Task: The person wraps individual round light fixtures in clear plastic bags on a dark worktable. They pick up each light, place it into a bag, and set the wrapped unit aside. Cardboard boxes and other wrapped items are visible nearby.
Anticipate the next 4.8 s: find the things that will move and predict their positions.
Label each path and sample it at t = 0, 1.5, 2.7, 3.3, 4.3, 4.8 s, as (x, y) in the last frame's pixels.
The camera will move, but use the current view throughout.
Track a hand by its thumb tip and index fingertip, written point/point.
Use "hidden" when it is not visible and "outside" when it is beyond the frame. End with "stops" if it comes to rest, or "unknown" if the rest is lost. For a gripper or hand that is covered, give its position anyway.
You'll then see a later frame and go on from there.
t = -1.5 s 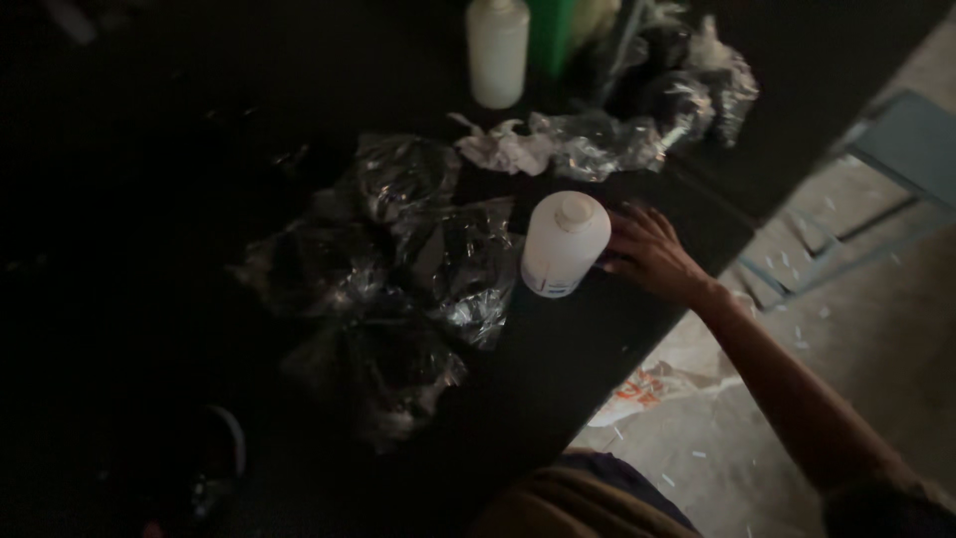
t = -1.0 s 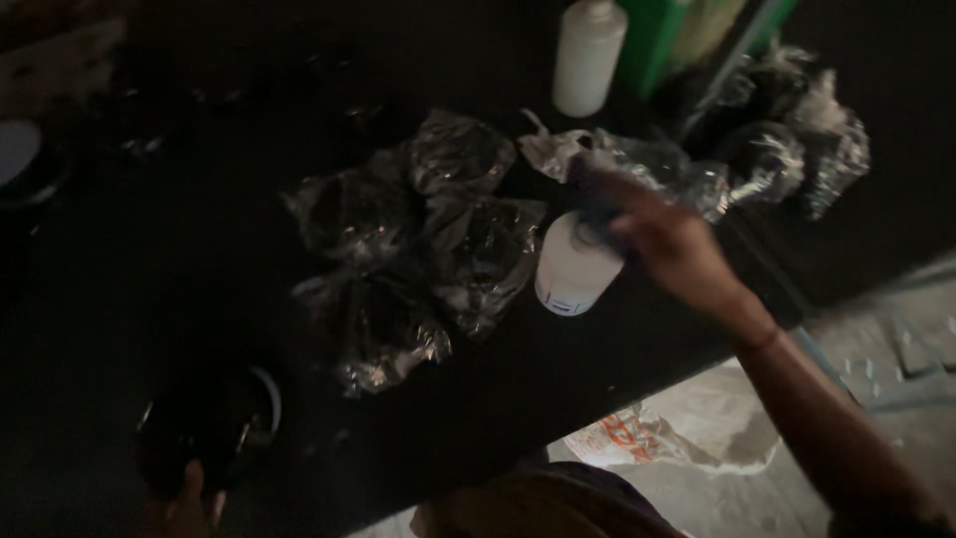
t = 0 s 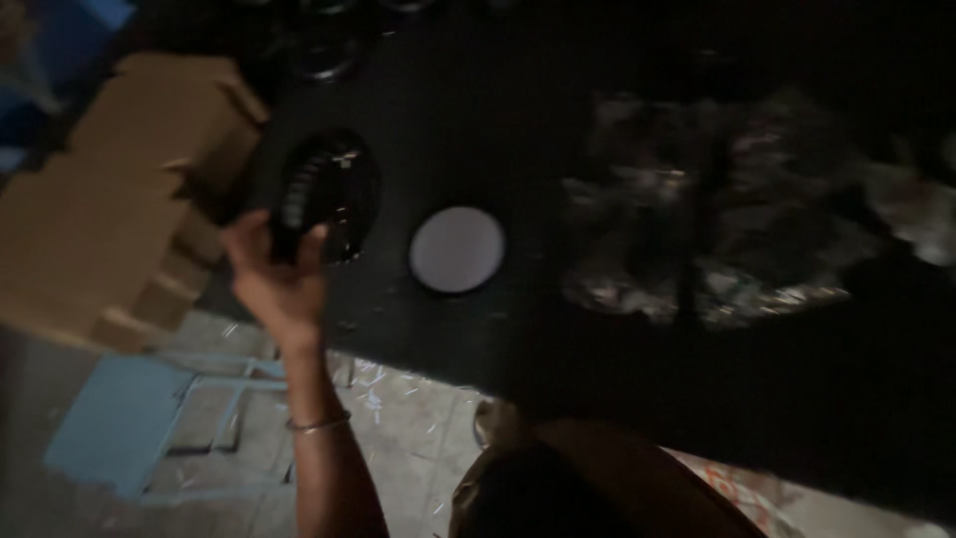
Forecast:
blue cleaning cloth: hidden (308, 281) (316, 286) (350, 316) (459, 215) (440, 224)
round black light with white face: (326, 197) (357, 263) (360, 258) (358, 265) (331, 237) (331, 237)
left hand: (321, 232)/(270, 225) (340, 306)/(319, 277) (337, 307)/(322, 281) (330, 302)/(310, 284) (437, 281)/(422, 250) (428, 281)/(414, 250)
right hand: (878, 335)/(844, 316) (335, 286)/(309, 271) (349, 291)/(314, 281) (374, 350)/(354, 322) (475, 249)/(469, 226) (455, 260)/(453, 231)

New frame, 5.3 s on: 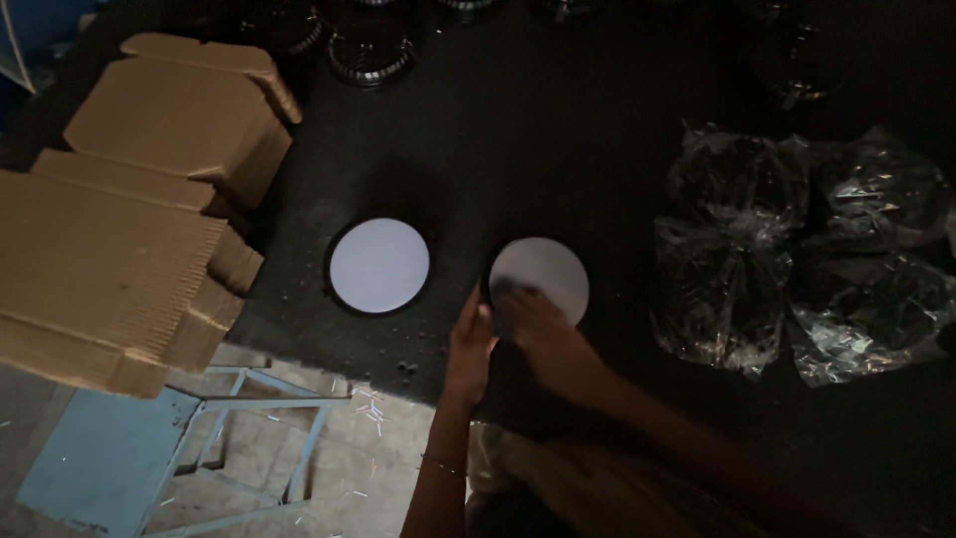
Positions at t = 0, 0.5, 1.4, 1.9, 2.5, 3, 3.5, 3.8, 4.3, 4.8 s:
blue cleaning cloth: (506, 302) (499, 263) hidden hidden hidden (630, 341) (652, 292) (579, 317) (538, 289) (501, 349)
round black light with white face: (539, 284) (548, 256) (604, 180) (641, 169) stops
round black light with white face: (370, 49) (370, 49) (370, 49) (371, 33) (444, 108) (548, 259) (566, 339) (554, 333) (554, 328) (563, 324)
round black light with white face: (372, 69) (372, 69) (372, 69) (378, 47) (453, 126) (515, 190) stops
left hand: (484, 310)/(482, 285) (517, 311)/(490, 278) (581, 212)/(556, 198) (360, 36)/(327, 79) (446, 123)/(392, 129) (523, 261)/(502, 247) (575, 390)/(587, 375) (531, 375)/(509, 354) (535, 370)/(513, 342) (510, 367)/(508, 347)
right hand: (530, 337)/(508, 310) (513, 283)/(499, 246) (607, 358)/(603, 343) unknown

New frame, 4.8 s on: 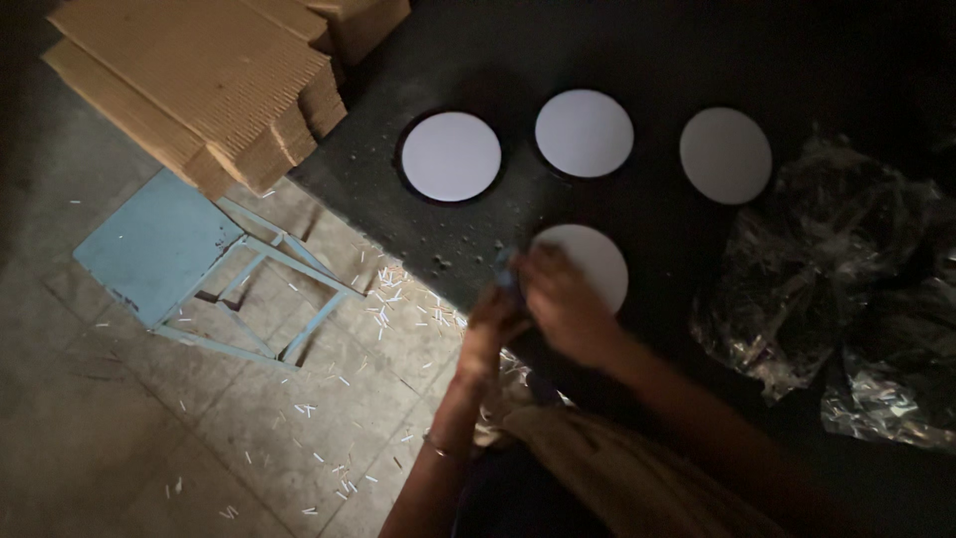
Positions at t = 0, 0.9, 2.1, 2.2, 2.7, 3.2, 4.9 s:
blue cleaning cloth: (509, 275) (604, 282) (567, 121) (603, 140) (540, 136) (597, 198) (911, 526)
round black light with white face: (577, 273) (581, 277) (610, 333) stops
left hand: (511, 296)/(516, 281) (538, 311)/(514, 270) (559, 188)/(537, 155) (559, 190)/(535, 158) (557, 188)/(538, 156) (547, 184)/(527, 152) (605, 207)/(597, 184)
right hand: (532, 299)/(519, 265) (616, 320)/(610, 289) (578, 129)/(573, 122) (601, 148)/(603, 126) (557, 143)/(548, 124) (584, 220)/(587, 194) outside

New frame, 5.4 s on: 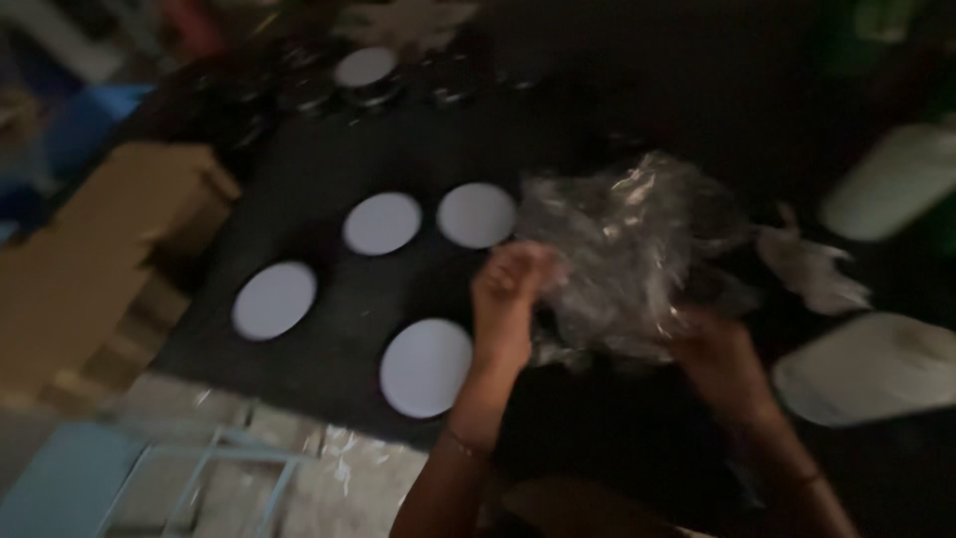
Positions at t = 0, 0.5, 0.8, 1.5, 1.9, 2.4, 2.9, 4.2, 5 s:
round black light with white face: (426, 368) (426, 368) (426, 368) (426, 368) (426, 368) (426, 368) (430, 358) (458, 333) (499, 363)
clear plastic bag: (620, 262) (451, 342) (414, 330) (374, 335) (380, 338) (355, 348) (365, 348) (325, 356) (340, 348)
left hand: (541, 252)/(543, 243) (432, 297)/(435, 283) (352, 346)/(354, 328) (311, 330)/(300, 325) (334, 344)/(333, 351) (285, 351)/(290, 359) (281, 377)/(294, 385) (333, 336)/(330, 324) (429, 324)/(426, 335)
right hand: (669, 341)/(661, 322) (453, 313)/(452, 290) (431, 265)/(438, 263) (393, 328)/(365, 328) (331, 340)/(311, 301) (359, 385)/(316, 309) (400, 405)/(387, 372) (493, 330)/(488, 319) (548, 378)/(546, 356)

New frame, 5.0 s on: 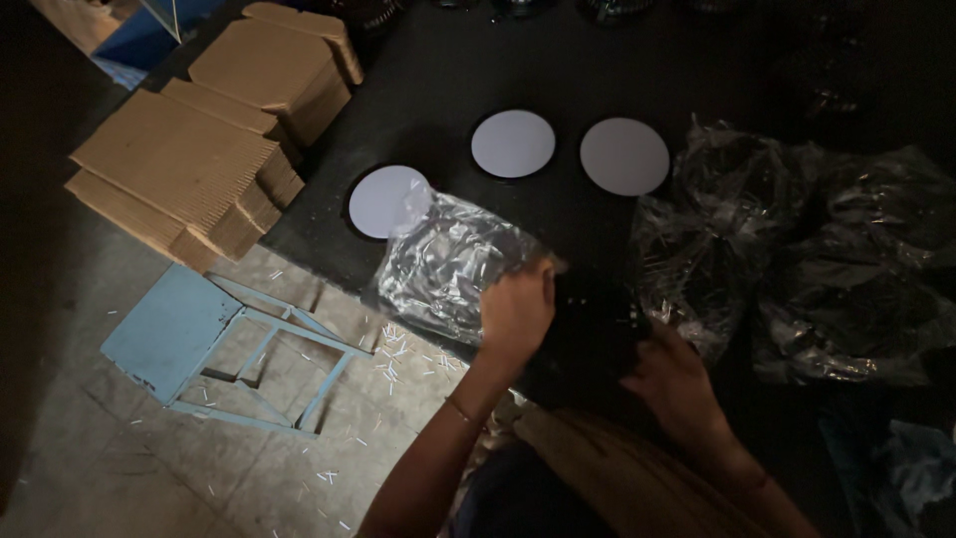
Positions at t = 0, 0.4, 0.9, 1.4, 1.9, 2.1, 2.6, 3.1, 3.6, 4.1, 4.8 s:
round black light with white face: (595, 321) (569, 336) (561, 320) (560, 293) (551, 287) (550, 284) (534, 260) (523, 294) (521, 290) (509, 286) (523, 287)
clear plastic bag: (453, 269) (439, 281) (473, 231) (526, 194) (523, 203) (521, 201) (484, 255) (473, 299) (511, 279) (527, 286) (526, 266)
left hand: (552, 267)/(542, 277) (550, 274)/(550, 278) (585, 293)/(591, 283) (554, 304)/(563, 284) (489, 289)/(481, 275) (485, 294)/(484, 265) (529, 315)/(529, 309) (548, 224)/(537, 222) (621, 287)/(627, 279) (534, 342)/(527, 270) (523, 284)/(518, 270)
right hand: (654, 353)/(652, 328) (602, 371)/(606, 310) (594, 373)/(618, 278) (602, 343)/(629, 280) (602, 327)/(596, 290) (599, 325)/(592, 295) (571, 295)/(569, 281) (565, 316)/(565, 291) (564, 326)/(562, 301) (544, 328)/(545, 322) (615, 286)/(598, 280)

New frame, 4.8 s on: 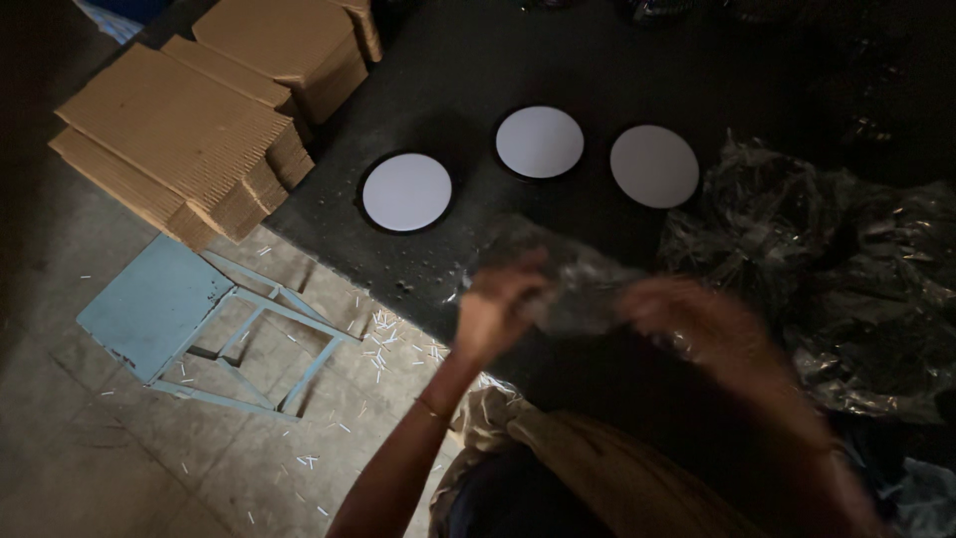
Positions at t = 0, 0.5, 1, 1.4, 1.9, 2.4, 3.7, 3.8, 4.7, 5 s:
round black light with white face: (560, 306) (567, 372) (573, 376) (580, 385) (607, 387) (590, 388) (666, 324) (756, 286) (819, 266) (819, 266)
clear plastic bag: (556, 279) (579, 337) (581, 349) (581, 365) (605, 367) (595, 372) (663, 317) (747, 284) (819, 266) (819, 266)
left hand: (549, 297)/(545, 282) (547, 296)/(544, 292) (554, 293)/(547, 295) (550, 305)/(549, 299) (594, 353)/(606, 337) (578, 323)/(597, 306) (523, 309)/(513, 272) (510, 306)/(498, 273) (648, 430)/(652, 415) (710, 524)/(718, 516)
right hand: (653, 311)/(631, 302) (608, 310)/(589, 296) (601, 336)/(583, 329) (588, 340)/(573, 331) (595, 341)/(577, 318) (600, 334)/(583, 324) (720, 314)/(718, 275) (839, 277)/(849, 248) outside outside

